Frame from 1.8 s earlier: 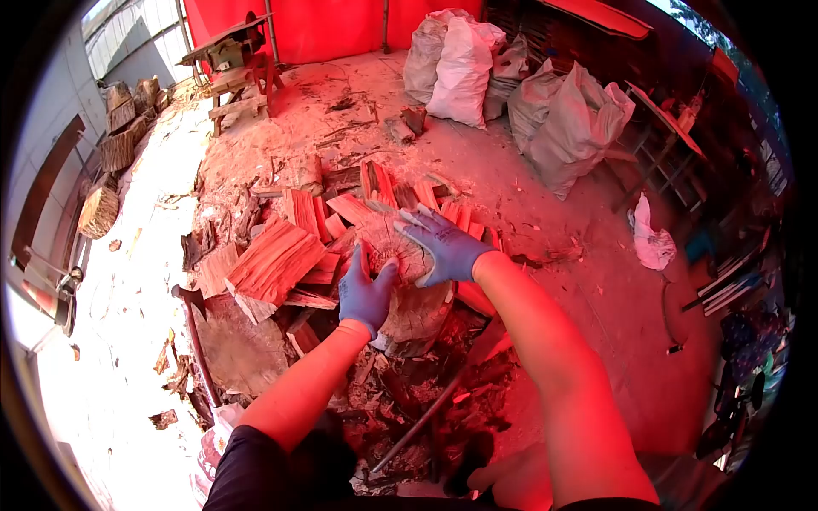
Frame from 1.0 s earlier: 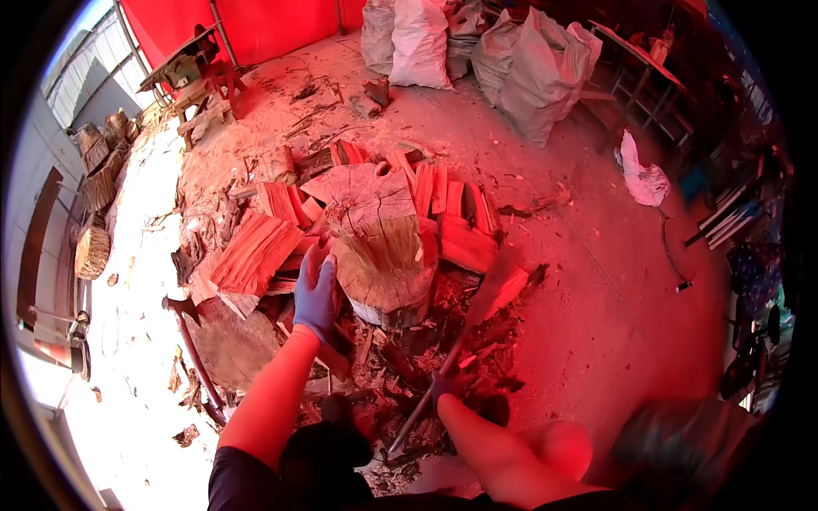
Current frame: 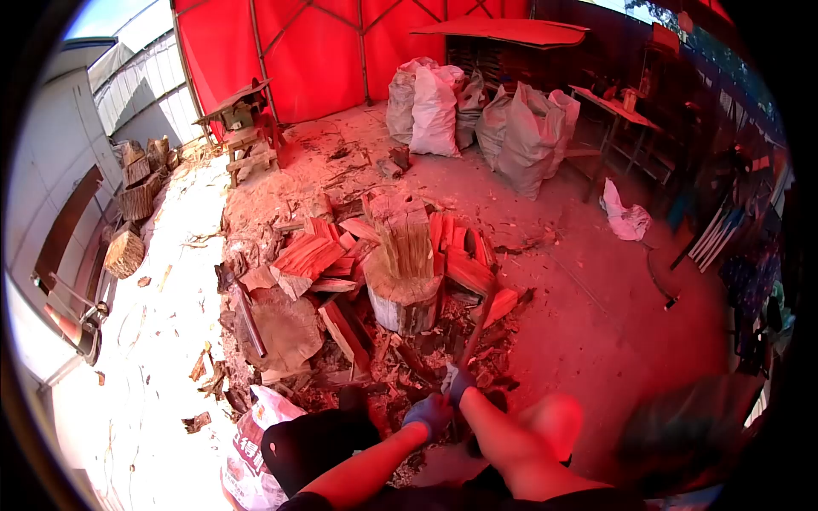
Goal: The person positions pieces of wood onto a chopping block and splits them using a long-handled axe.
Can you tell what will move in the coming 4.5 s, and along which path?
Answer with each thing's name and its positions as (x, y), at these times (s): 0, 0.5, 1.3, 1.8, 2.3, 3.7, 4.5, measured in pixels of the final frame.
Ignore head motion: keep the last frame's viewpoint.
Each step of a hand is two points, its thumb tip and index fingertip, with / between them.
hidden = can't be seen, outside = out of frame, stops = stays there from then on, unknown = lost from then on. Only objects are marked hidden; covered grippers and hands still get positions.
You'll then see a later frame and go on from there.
long-handled splitting axe: (473, 339) (507, 405) outside (404, 311) (406, 298) (437, 319) (410, 320)
large log chunk with yellowish side: (403, 234) (403, 234) (403, 234) (403, 234) (403, 233) (434, 245) (401, 256)
left hand: (456, 409)/(444, 404) (475, 471)/(472, 462) (452, 47)/(450, 38) (446, 411)/(444, 413) (437, 418)/(429, 418) (453, 428)/(449, 430) (428, 441)/(418, 439)
right hand: (446, 359)/(449, 371) (462, 381)/(455, 392) outside/(453, 5) (403, 326)/(412, 335) (397, 328)/(404, 338) (434, 324)/(436, 330) (393, 348)/(401, 354)

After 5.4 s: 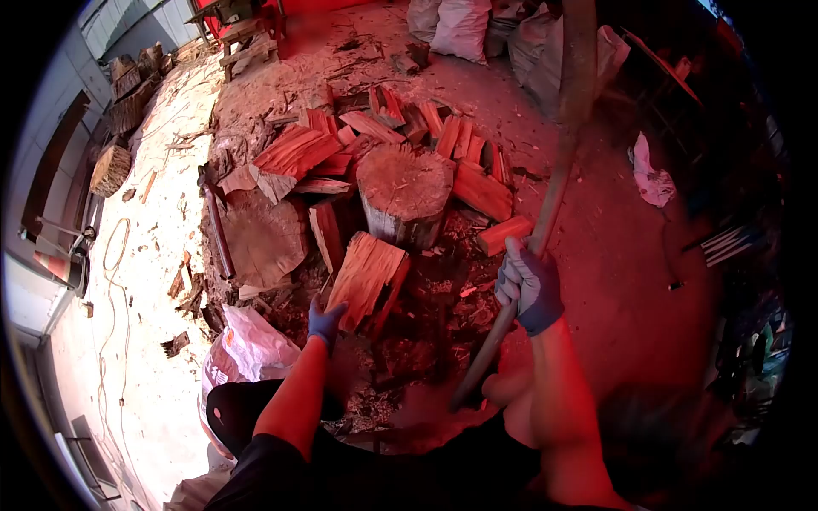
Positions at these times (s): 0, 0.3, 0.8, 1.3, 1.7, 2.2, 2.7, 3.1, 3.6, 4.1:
long-handled splitting axe: (547, 217) (518, 269) (466, 320) (461, 314) stops
large log chunk with yellowish side: (367, 281) (366, 278) (375, 278) (376, 284) (378, 272) (373, 269) (376, 268) (357, 277) (364, 278) (385, 254)
split firewood wedge: hidden hidden hidden hidden hidden hidden hidden (423, 344) (446, 311) (513, 207)
left hand: (344, 302)/(319, 290) (364, 333)/(322, 297) (376, 328)/(343, 293) (382, 287)/(351, 268) (384, 262)/(363, 248) (384, 255)/(365, 243) (386, 260)/(364, 243) (343, 256)/(330, 242) (362, 273)/(341, 245) (383, 266)/(376, 230)
right hand: (516, 238)/(521, 252) (501, 248)/(506, 256) (449, 345)/(459, 348) (378, 327)/(390, 282) (380, 317)/(399, 278) (378, 311)/(393, 271) (379, 321)/(390, 282) (444, 367)/(461, 341) (473, 285)/(470, 303) (554, 226)/(554, 219)

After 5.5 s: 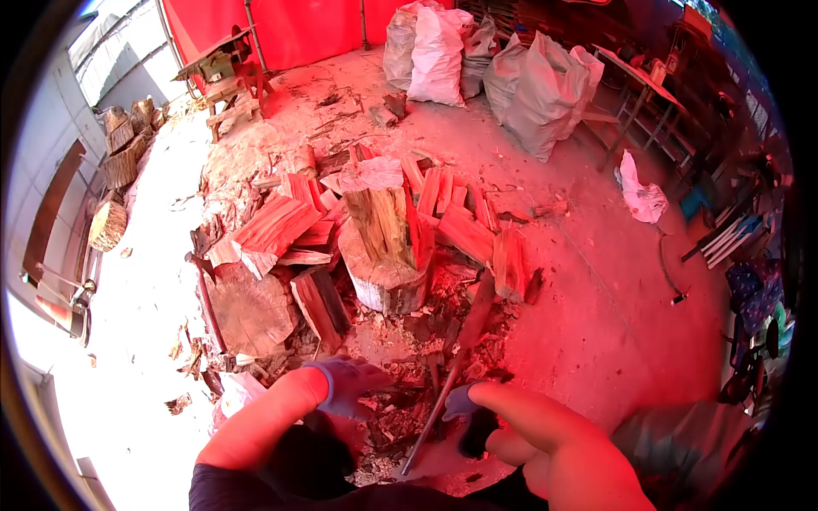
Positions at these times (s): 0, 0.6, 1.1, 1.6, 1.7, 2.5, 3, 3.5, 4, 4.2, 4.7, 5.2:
long-handled splitting axe: (454, 370) (448, 370) (423, 393) (416, 492) (412, 505) (367, 385) (354, 341) (389, 384) (484, 451) (476, 460) (407, 335) (339, 213)
left hand: (373, 409)/(391, 367) (382, 456)/(389, 421) (393, 465)/(388, 431) outside/(375, 506) outside unknown
right hand: (443, 415)/(445, 411) (425, 409)/(434, 419) (414, 398)/(419, 407) (400, 413)/(404, 422) (390, 426)/(393, 435) unknown

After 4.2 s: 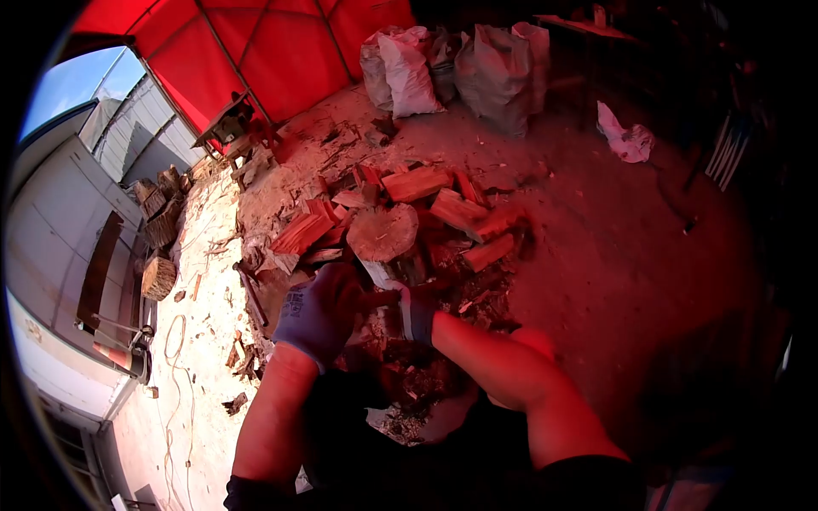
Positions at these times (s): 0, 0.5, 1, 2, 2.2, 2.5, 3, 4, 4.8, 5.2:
long-handled splitting axe: (377, 300) (345, 245) (309, 209) (310, 195) (310, 193) (308, 191) (316, 201) (319, 209) (289, 240) (281, 242)
large log chunk with yellowish side: (417, 184) (417, 184) (417, 184) (412, 180) (418, 182) (420, 183) (460, 195) (416, 161) (391, 212) (386, 217)
left hand: (352, 288)/(350, 277) (284, 174)/(278, 160) (290, 209)/(286, 194) (292, 190)/(291, 191) (293, 189)/(292, 189) (294, 188)/(293, 190) (294, 195)/(294, 197) (307, 200)/(304, 198) (290, 228)/(290, 226) (284, 229)/(285, 227)
right hand: (387, 280)/(385, 301) (391, 246)/(405, 264) (383, 193)/(393, 200) (384, 197)/(387, 173) (386, 196)/(382, 172) (396, 194)/(391, 181) (463, 198)/(475, 193) (409, 183)/(417, 170) (372, 235)/(392, 215) (367, 239)/(395, 220)

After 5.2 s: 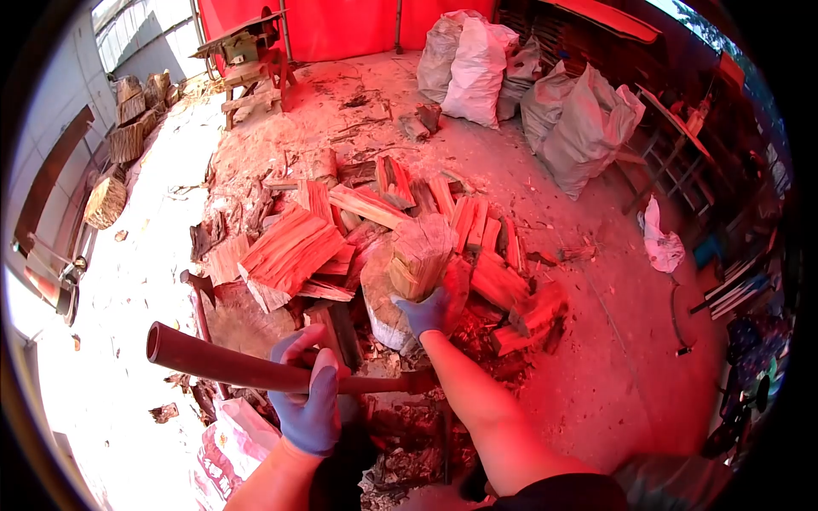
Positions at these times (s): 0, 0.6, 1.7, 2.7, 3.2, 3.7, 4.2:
long-handled splitting axe: (307, 381) (293, 392) outside hidden (417, 396) (422, 403) (423, 387)
left hand: (322, 357)/(314, 331) (326, 380)/(309, 346) unknown
right hand: (399, 298)/(446, 283) (402, 270)/(416, 208) (431, 509)/outside unknown

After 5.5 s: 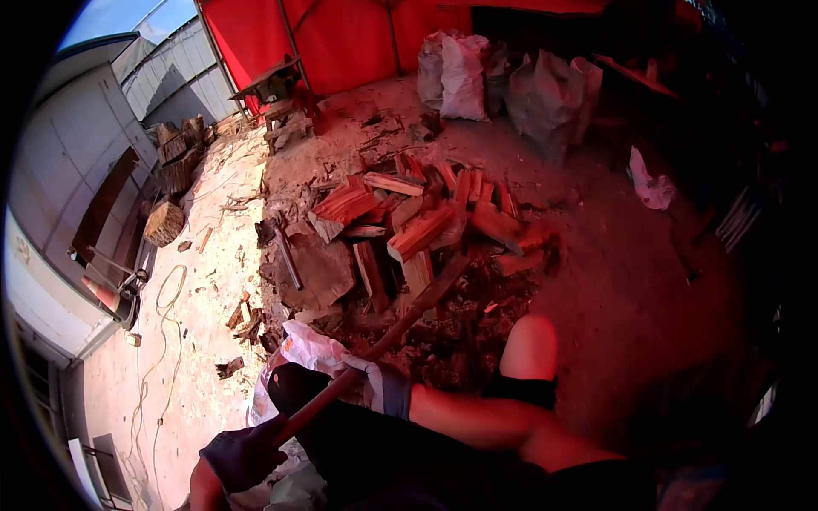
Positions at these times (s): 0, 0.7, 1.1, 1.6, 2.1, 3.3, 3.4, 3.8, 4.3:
long-handled splitting axe: (390, 339) (345, 287) (331, 239) (331, 223) (330, 224) (331, 225) (331, 225) (335, 224) (363, 344)
large log chunk with yellowish side: (422, 231) (422, 231) (406, 222) (398, 200) (406, 185) (414, 186) stops
left hand: (285, 459)/(279, 423) (299, 218)/(284, 201) (341, 227)/(340, 225) (343, 212)/(343, 212) (341, 214)/(340, 213) (343, 215)/(341, 213) (343, 215)/(341, 213) (345, 213)/(342, 210) (303, 398)/(318, 365)
right hand: (348, 351)/(342, 363) (379, 281)/(386, 307) (393, 263)/(390, 238) (387, 218)/(386, 186) (391, 177)/(418, 153) (410, 174)/(418, 149) (409, 174)/(418, 149) (402, 243)/(400, 255) (379, 318)/(376, 325)

